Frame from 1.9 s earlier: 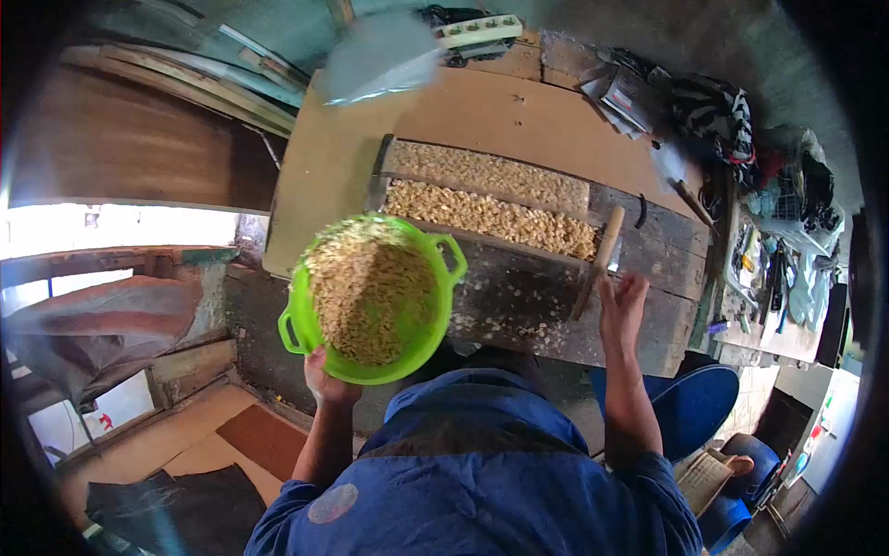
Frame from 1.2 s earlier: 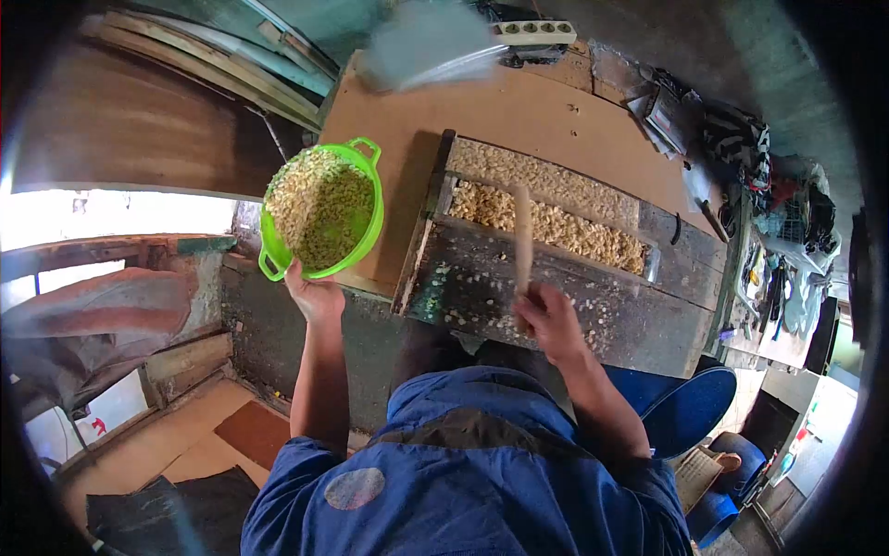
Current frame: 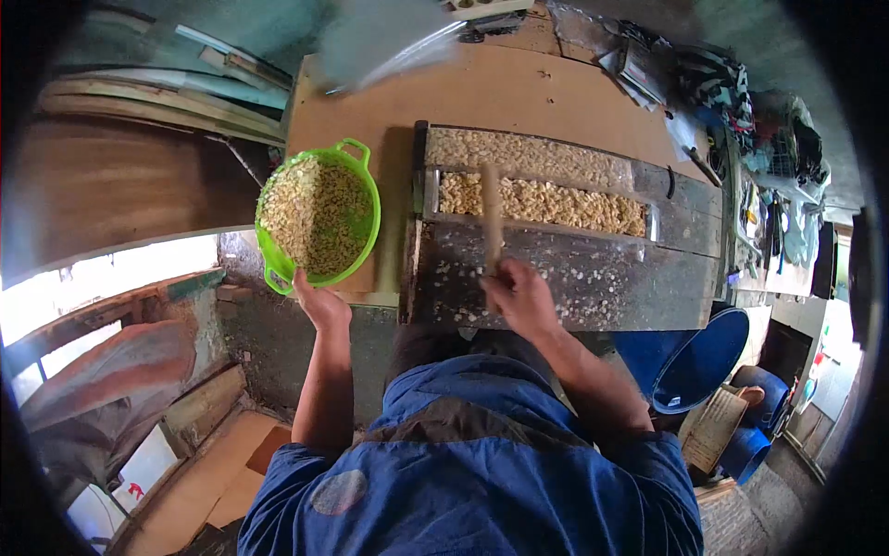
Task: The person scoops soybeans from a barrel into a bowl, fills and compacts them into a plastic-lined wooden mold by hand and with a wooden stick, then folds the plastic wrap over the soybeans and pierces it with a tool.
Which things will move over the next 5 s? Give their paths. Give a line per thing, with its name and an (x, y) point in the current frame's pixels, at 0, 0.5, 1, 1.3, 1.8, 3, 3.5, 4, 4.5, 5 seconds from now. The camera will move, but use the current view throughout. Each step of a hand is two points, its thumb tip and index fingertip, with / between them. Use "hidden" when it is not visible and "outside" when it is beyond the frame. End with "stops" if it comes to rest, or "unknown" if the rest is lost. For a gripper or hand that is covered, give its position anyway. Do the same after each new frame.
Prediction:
wooden stick: (493, 236) (553, 244) (567, 249) (539, 242) (576, 245) (628, 253) (624, 254) (647, 268) stops
left hand: (295, 267)/(300, 251) (300, 267)/(303, 255) (295, 267)/(295, 255) (298, 276)/(296, 267) (314, 296)/(297, 287) (355, 321)/(327, 313) (358, 326)/(331, 319) unknown
right hand: (485, 280)/(496, 282) (535, 281)/(539, 283) (541, 280)/(542, 285) (529, 284)/(535, 285) (572, 284)/(579, 282) (621, 287)/(622, 290) (617, 287)/(613, 288) (638, 300)/(638, 303) stops

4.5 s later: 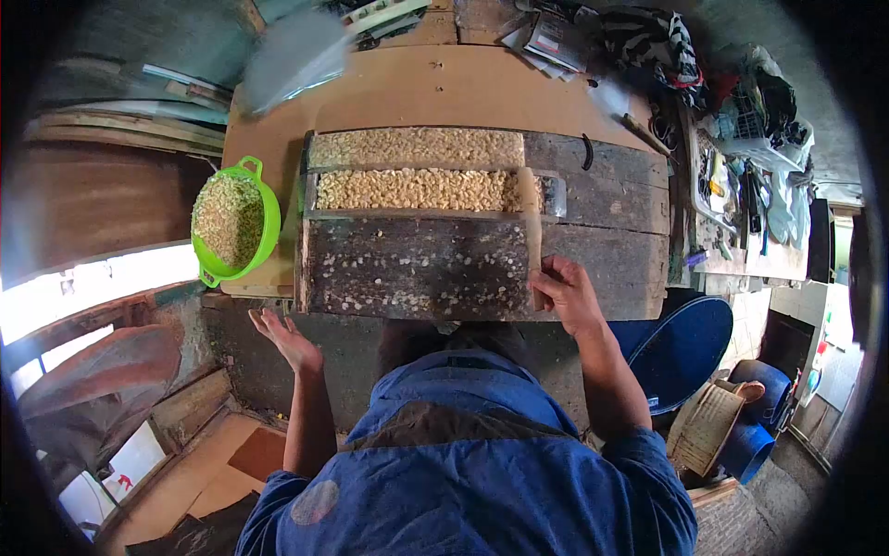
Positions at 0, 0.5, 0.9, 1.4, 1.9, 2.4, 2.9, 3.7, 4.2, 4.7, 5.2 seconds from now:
wooden stick: (533, 236) (543, 241) (544, 268) (564, 261) (543, 248) stops
right hand: (534, 272)/(534, 278) (540, 279)/(541, 285) (544, 314)/(546, 315) (565, 293)/(567, 302) (498, 199)/(485, 182) (450, 194)/(451, 172) (309, 220)/(303, 182) (450, 208)/(473, 167) (512, 220)/(546, 190) (493, 233)/(521, 191) (500, 235)/(535, 193)

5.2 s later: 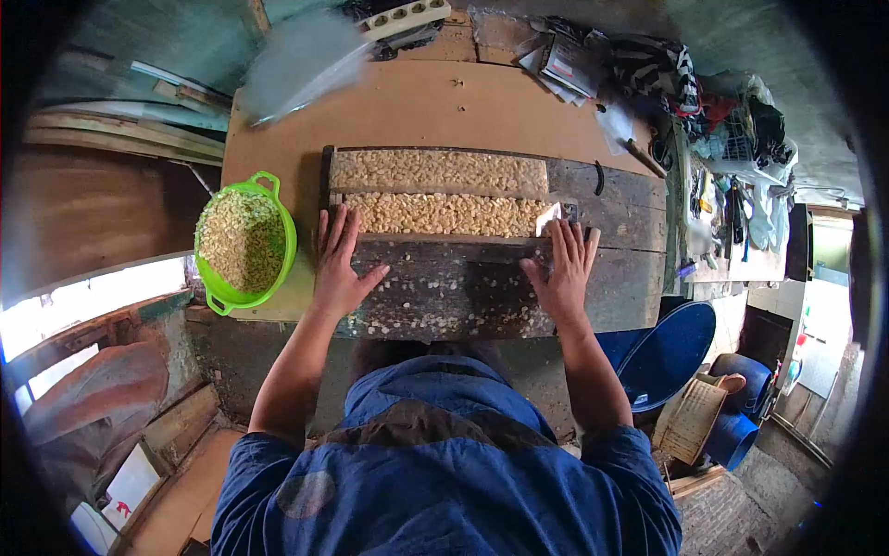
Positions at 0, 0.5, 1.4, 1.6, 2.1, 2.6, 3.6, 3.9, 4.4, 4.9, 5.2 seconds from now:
left hand: (384, 266)/(355, 210) (368, 254)/(356, 209) (347, 210)/(348, 201) (348, 212)/(347, 196) (348, 211)/(338, 187) (471, 271)/(470, 224) (386, 263)/(358, 222) (386, 247)/(358, 203) (409, 227)/(399, 172) (444, 218)/(442, 177) (464, 217)/(468, 188)
right hand: (527, 259)/(560, 221) (524, 261)/(549, 214) (561, 221)/(562, 197) (565, 216)/(576, 192) (514, 255)/(523, 219) (502, 254)/(523, 216) (365, 223)/(361, 192) (393, 198)/(383, 184) (448, 244)/(432, 216) (544, 246)/(547, 208) (550, 237)/(543, 205)

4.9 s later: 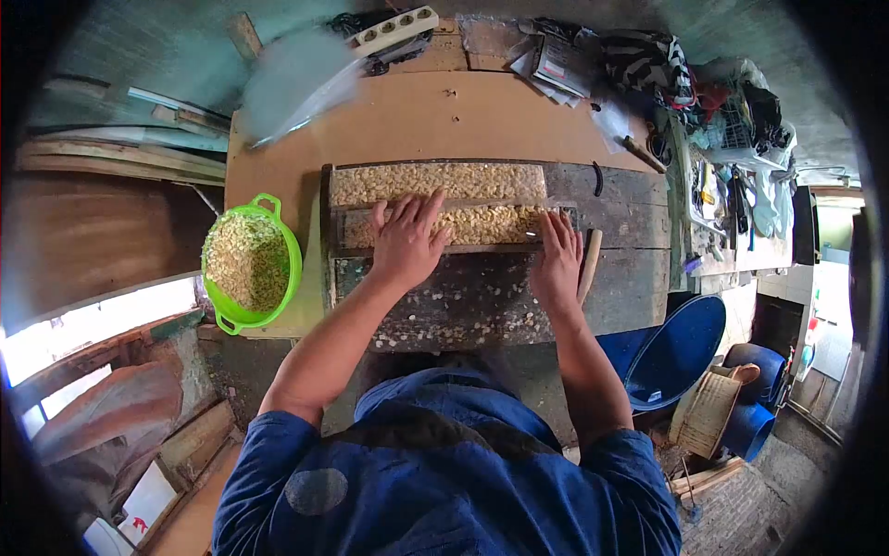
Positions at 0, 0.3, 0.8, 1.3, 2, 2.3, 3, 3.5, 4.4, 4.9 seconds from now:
small black piercing tool: (599, 179) (599, 179) (599, 179) (599, 179) (599, 179) (599, 179) (599, 179) (600, 177) (613, 187) (487, 236)
left hand: (443, 230)/(439, 190) (463, 228)/(466, 199) (476, 226)/(483, 204) (473, 230)/(482, 217) (455, 243)/(467, 223) (410, 240)/(415, 221) (465, 251)/(468, 216) (478, 274)/(480, 231) (470, 275)/(470, 242) (464, 274)/(464, 236)
right hand: (545, 251)/(546, 213) (550, 242)/(541, 210) (555, 227)/(546, 207) (554, 231)/(548, 210) (521, 244)/(511, 216) (531, 239)/(519, 218) (537, 248)/(523, 228) (599, 186)/(607, 184) (614, 194)/(620, 193) (496, 246)/(498, 236)

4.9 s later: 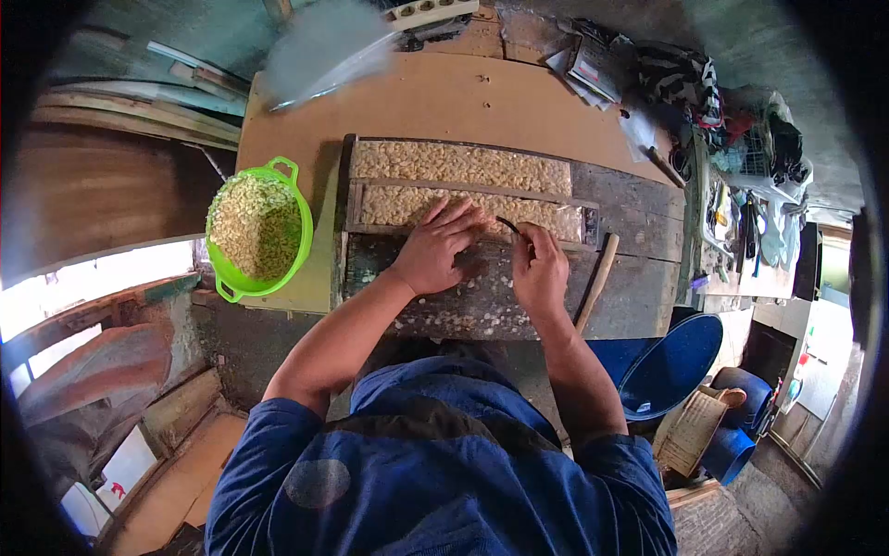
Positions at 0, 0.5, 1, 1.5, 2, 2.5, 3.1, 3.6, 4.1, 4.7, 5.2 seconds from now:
small black piercing tool: (511, 227) (513, 226) (602, 265) (602, 257) (588, 241) (609, 250) (569, 237) (539, 231) (541, 235) (466, 223) (450, 221)
left hand: (482, 262)/(486, 224) (479, 265)/(484, 225) (555, 269)/(562, 230) (558, 280)/(568, 241) (554, 280)/(564, 240) (571, 284)/(571, 236) (541, 285)/(537, 244) (516, 285)/(512, 242) (479, 279)/(478, 233) (449, 273)/(449, 231) (410, 266)/(405, 224)
right hand: (519, 238)/(522, 228) (523, 237)/(525, 226) (599, 282)/(602, 274) (601, 271)/(603, 263) (590, 253)/(593, 243) (608, 263)/(612, 256) (570, 252)/(573, 243) (545, 244)/(547, 235) (546, 248)/(550, 241) (476, 234)/(479, 223) (463, 232)/(466, 221)

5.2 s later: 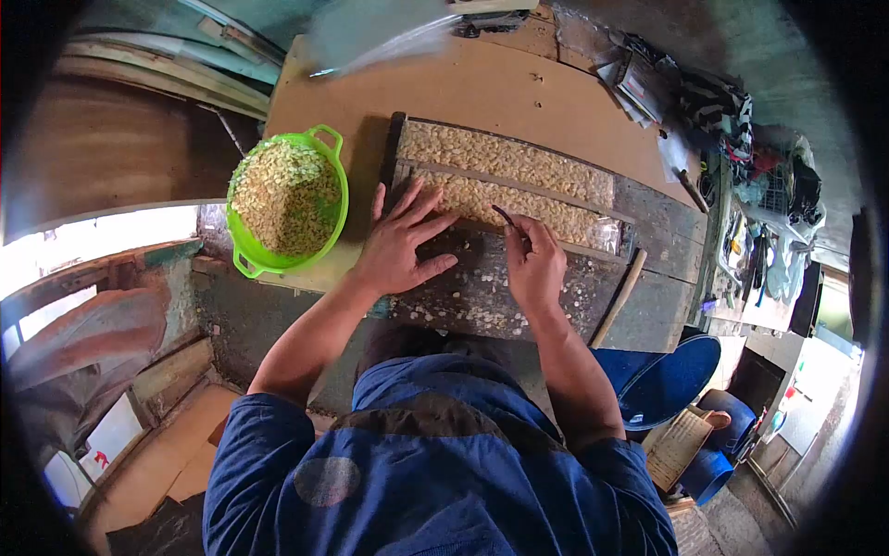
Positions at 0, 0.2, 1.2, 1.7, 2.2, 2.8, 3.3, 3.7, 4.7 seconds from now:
small black piercing tool: (506, 218) (491, 213) (442, 205) (431, 201) (440, 190) (626, 241) (645, 231) (663, 198) (674, 219)
left hand: (457, 259)/(455, 215) (454, 260)/(452, 215) (427, 257)/(425, 209) (426, 257)/(425, 206) (427, 258)/(424, 208) (486, 262)/(483, 209) (480, 261)/(476, 210) (451, 287)/(447, 250) (457, 259)/(461, 249)
right hand: (513, 231)/(517, 219) (500, 227)/(503, 215) (460, 214)/(461, 206) (448, 210)/(450, 201) (459, 201)/(459, 190) (624, 254)/(629, 247) (644, 240)/(647, 235) (661, 201)/(661, 200) (596, 284)/(600, 240)

